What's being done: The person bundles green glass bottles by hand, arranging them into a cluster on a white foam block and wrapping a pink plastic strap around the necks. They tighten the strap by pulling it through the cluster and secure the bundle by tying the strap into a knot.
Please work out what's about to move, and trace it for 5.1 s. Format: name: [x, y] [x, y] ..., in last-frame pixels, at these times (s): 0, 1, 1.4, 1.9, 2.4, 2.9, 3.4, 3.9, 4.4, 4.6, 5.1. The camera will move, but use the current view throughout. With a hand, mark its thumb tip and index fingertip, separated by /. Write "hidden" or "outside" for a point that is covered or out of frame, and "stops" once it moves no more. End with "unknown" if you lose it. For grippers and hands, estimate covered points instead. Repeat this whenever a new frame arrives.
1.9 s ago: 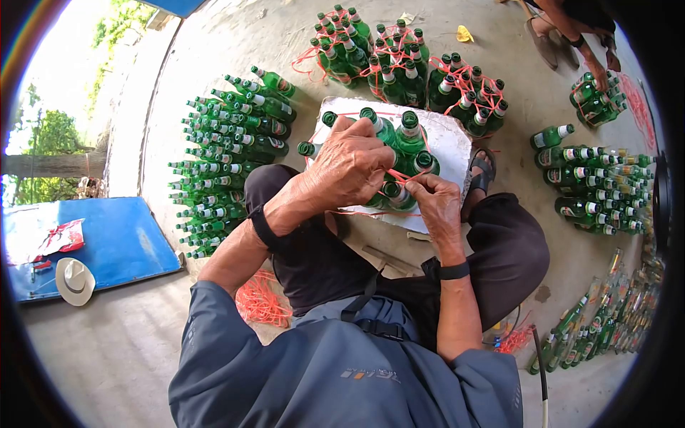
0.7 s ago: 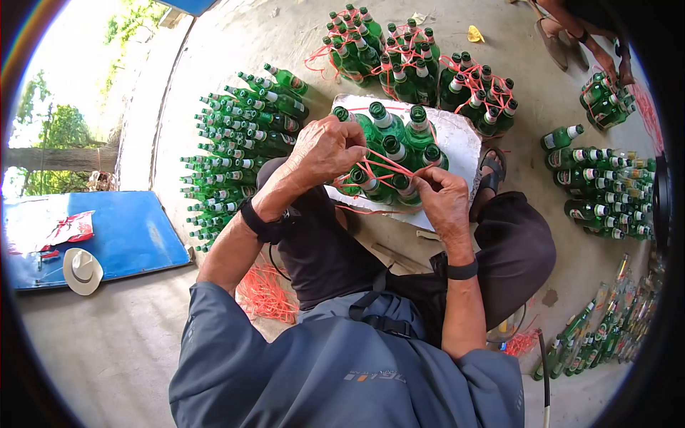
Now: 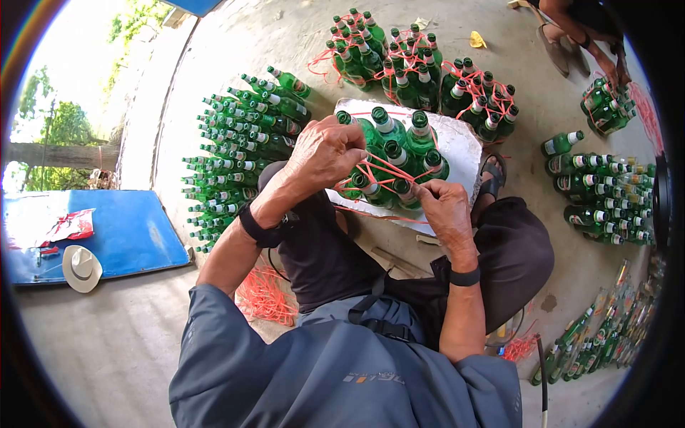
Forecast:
pink plastic strap: [394, 170] [396, 165] [397, 164] [399, 164] [391, 164] [391, 166] [391, 164] [403, 166] [408, 172] [413, 178] [412, 180]
left hand: [362, 155]/[356, 152] [365, 141]/[360, 140] [371, 137]/[367, 134] [374, 136]/[368, 133] [361, 147]/[354, 146] [351, 149]/[347, 148] [355, 141]/[350, 138] [379, 124]/[374, 122] [383, 130]/[377, 128] [380, 137]/[379, 134] [374, 146]/[400, 140]
right hand: [416, 187]/[418, 194] [419, 186]/[422, 199] [416, 191]/[420, 203] [418, 191]/[422, 204] [417, 177]/[420, 189] [417, 177]/[418, 184] [417, 178]/[416, 184] [420, 187]/[420, 194] [426, 194]/[425, 200] [443, 198]/[443, 203] [449, 210]/[444, 217]

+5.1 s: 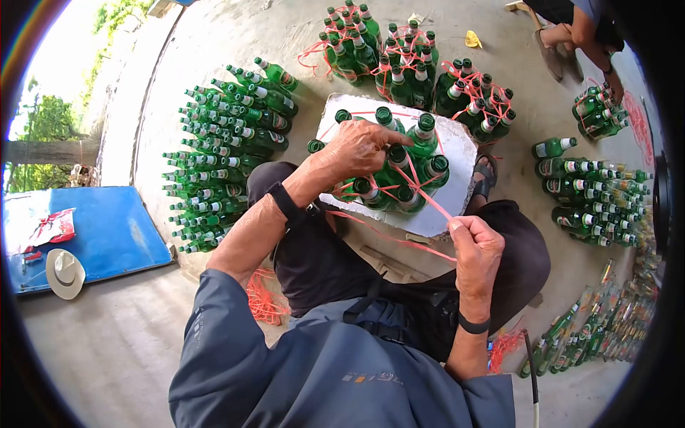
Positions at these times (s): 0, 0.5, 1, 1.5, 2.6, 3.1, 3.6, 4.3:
pink plastic strap: [416, 187] [418, 189] [416, 190] [416, 193] [421, 205] [420, 204] [425, 211] [435, 211]
left hand: [376, 149]/[403, 143] [380, 151]/[405, 146] [380, 154]/[406, 152] [380, 150]/[405, 147] [392, 188]/[406, 180] [405, 213]/[419, 163] [412, 203]/[415, 156] [411, 207]/[422, 179]
right hand: [456, 220]/[450, 227] [458, 216]/[449, 222] [434, 239]/[434, 243] [430, 230]/[428, 238] [442, 249]/[438, 254] [440, 248]/[436, 253] [452, 253]/[449, 258] [477, 238]/[478, 241]

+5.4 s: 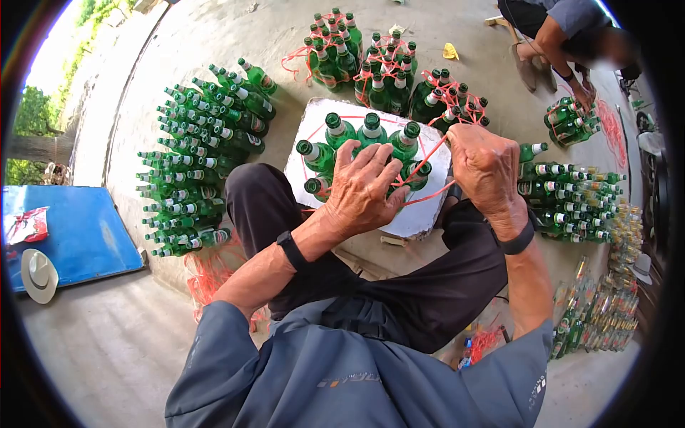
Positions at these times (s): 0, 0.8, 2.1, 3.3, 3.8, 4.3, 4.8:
pink plastic strap: [422, 166] [431, 155] [412, 154] [419, 150] [420, 151] [412, 156] [407, 155]
left hand: [402, 190]/[399, 163] [401, 169]/[402, 163] [406, 163]/[406, 160] [406, 165]/[410, 153] [405, 163]/[413, 151] [403, 159]/[403, 154] [405, 159]/[397, 155]
right hand: [453, 134]/[462, 144] [445, 148]/[451, 156] [410, 149]/[412, 149] [416, 156]/[414, 163] [413, 156]/[411, 160] [403, 154]/[406, 160] [411, 151]/[416, 163]

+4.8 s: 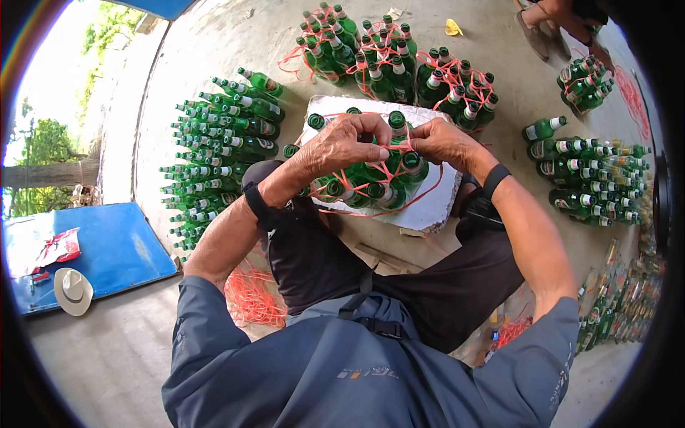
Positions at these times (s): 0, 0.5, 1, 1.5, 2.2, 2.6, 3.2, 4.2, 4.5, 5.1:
left hand: [386, 156]/[379, 152] [370, 160]/[367, 150] [359, 161]/[354, 155] [346, 159]/[349, 155] [342, 173]/[349, 167] [345, 173]/[354, 167] [347, 172]/[353, 166] [348, 167]/[348, 162] [353, 162]/[346, 161] [351, 177]/[356, 168]
right hand: [401, 144]/[410, 155] [406, 145]/[408, 155] [412, 146]/[409, 147] [414, 143]/[413, 146] [408, 143]/[404, 144] [413, 144]/[414, 148] [415, 145]/[415, 150] [400, 144]/[414, 148] [406, 145]/[410, 151] [407, 147]/[406, 150]

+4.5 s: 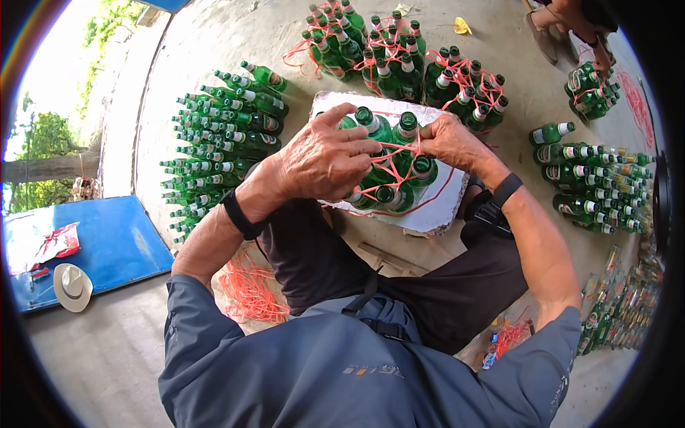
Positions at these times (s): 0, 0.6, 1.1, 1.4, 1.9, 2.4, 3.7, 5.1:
left hand: [364, 166]/[356, 166] [360, 181]/[366, 172] [363, 180]/[357, 176] [380, 165]/[360, 168] [382, 166]/[367, 161] [379, 168]/[383, 146] [375, 167]/[381, 150] [372, 176]/[378, 150]
right hand: [417, 149]/[421, 154] [418, 151]/[417, 153] [426, 147]/[425, 151] [430, 143]/[444, 142] [422, 137]/[430, 140] [422, 133]/[429, 135] [432, 118]/[448, 126] [386, 117]/[396, 115]

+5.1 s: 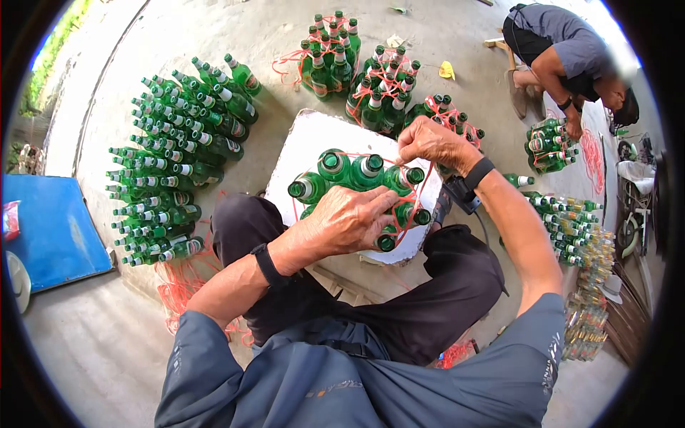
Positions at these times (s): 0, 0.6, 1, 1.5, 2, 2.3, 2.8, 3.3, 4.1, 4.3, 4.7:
pink plastic strap: [411, 197] [402, 196] [397, 195] [395, 196] [398, 196] stops
left hand: [386, 221]/[398, 198] [380, 187]/[392, 180] [366, 192]/[393, 168] [373, 184]/[384, 165] [369, 183]/[383, 168] [373, 185]/[390, 169] [372, 186]/[386, 169] [370, 183]/[383, 169] [375, 190]/[390, 186] [380, 193]/[400, 189] [390, 184]/[396, 175]
right hand: [400, 164]/[408, 162] [391, 161]/[399, 167] [385, 161]/[391, 164] [377, 156]/[397, 166] [397, 157]/[406, 162] [421, 167]/[422, 169] [438, 171]/[434, 173] [440, 145]/[451, 150] [416, 155]/[415, 160] [419, 152]/[419, 157] [418, 158]/[420, 165]

